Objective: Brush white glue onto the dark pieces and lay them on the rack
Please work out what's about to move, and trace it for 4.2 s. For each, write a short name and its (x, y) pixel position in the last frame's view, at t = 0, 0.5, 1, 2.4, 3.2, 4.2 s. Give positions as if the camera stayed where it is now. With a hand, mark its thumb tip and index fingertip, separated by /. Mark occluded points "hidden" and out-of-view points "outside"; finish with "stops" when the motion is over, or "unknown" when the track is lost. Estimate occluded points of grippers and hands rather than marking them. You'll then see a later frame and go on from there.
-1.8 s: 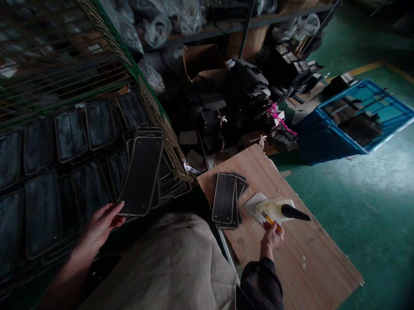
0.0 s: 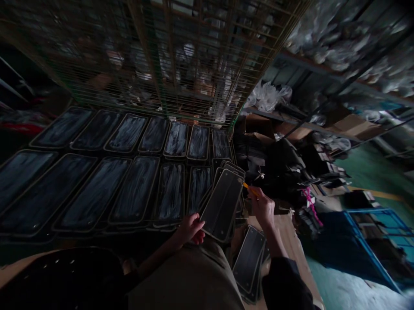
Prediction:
yellow-handled glue brush: (250, 190) (239, 209) (225, 214) (245, 184) (235, 192) (225, 221)
right hand: (251, 192)/(249, 189) (241, 213)/(238, 208) (229, 211)/(227, 211) (246, 185)/(245, 183) (238, 196)/(236, 194) (229, 222)/(227, 221)

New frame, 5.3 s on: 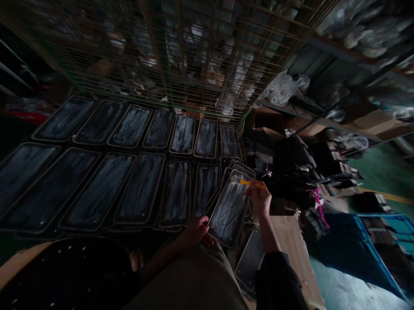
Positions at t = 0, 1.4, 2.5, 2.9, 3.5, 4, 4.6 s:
yellow-handled glue brush: (248, 183) hidden (259, 198) (248, 190) (247, 186) (242, 202) (236, 227)
dark rounded rectangular piece: (231, 207) (261, 172) (177, 188) stops
dark rounded rectangular piece: hidden (234, 215) (234, 215) (228, 210) (226, 203) (226, 202) (227, 199)
left hand: (211, 227)/(210, 223) (238, 172)/(242, 159) (157, 221)/(153, 218) (212, 235)/(208, 242) (215, 224)/(210, 236) stops

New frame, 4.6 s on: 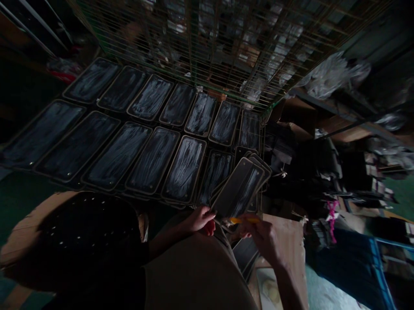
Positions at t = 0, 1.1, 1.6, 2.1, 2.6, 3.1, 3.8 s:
yellow-handled glue brush: (241, 220) (237, 222) (260, 173) (248, 193) (258, 178) (257, 193) (244, 207)
right hand: (246, 219)/(241, 216) (242, 223)/(237, 219) (263, 175)/(261, 173) (255, 193)/(251, 190) (257, 182)/(253, 178) (258, 200)/(254, 194) (248, 217)/(245, 211)

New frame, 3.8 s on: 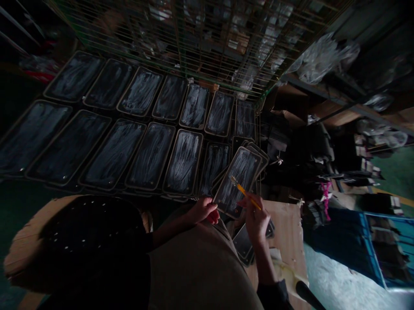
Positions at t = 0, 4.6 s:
yellow-handled glue brush: (245, 193) (204, 144)
right hand: (250, 201)/(246, 196) (203, 148)/(199, 142)

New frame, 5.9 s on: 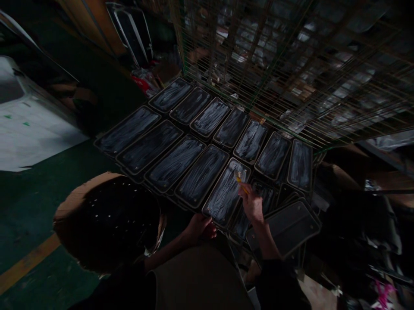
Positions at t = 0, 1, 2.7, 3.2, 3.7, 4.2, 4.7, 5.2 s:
yellow-handled glue brush: (243, 185) (249, 205) outside outside outside outside outside outside
stack of dark rectangular pieces: (285, 229) (285, 229) (300, 265) (296, 242) (336, 290) outside outside outside
left hand: (216, 215)/(213, 225) (215, 216)/(212, 224) (318, 281)/(312, 264) (302, 244)/(293, 232) outside/(338, 275) outside outside/(271, 306) outside/(271, 302)
right hand: (243, 189)/(239, 184) (253, 211)/(248, 206) outside unknown

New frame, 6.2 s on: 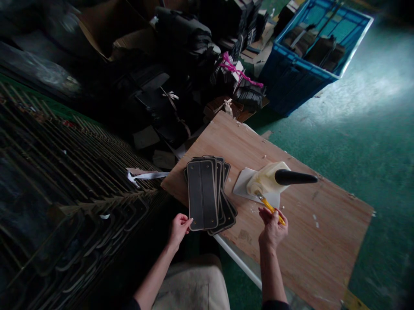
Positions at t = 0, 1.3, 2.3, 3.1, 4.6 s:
yellow-handled glue brush: (270, 208) (205, 173) (197, 174) (190, 195) (202, 180)
right hand: (276, 210)/(276, 211) (208, 181)/(205, 175) (202, 180)/(200, 176) (193, 193)/(193, 193) (204, 190)/(203, 186)

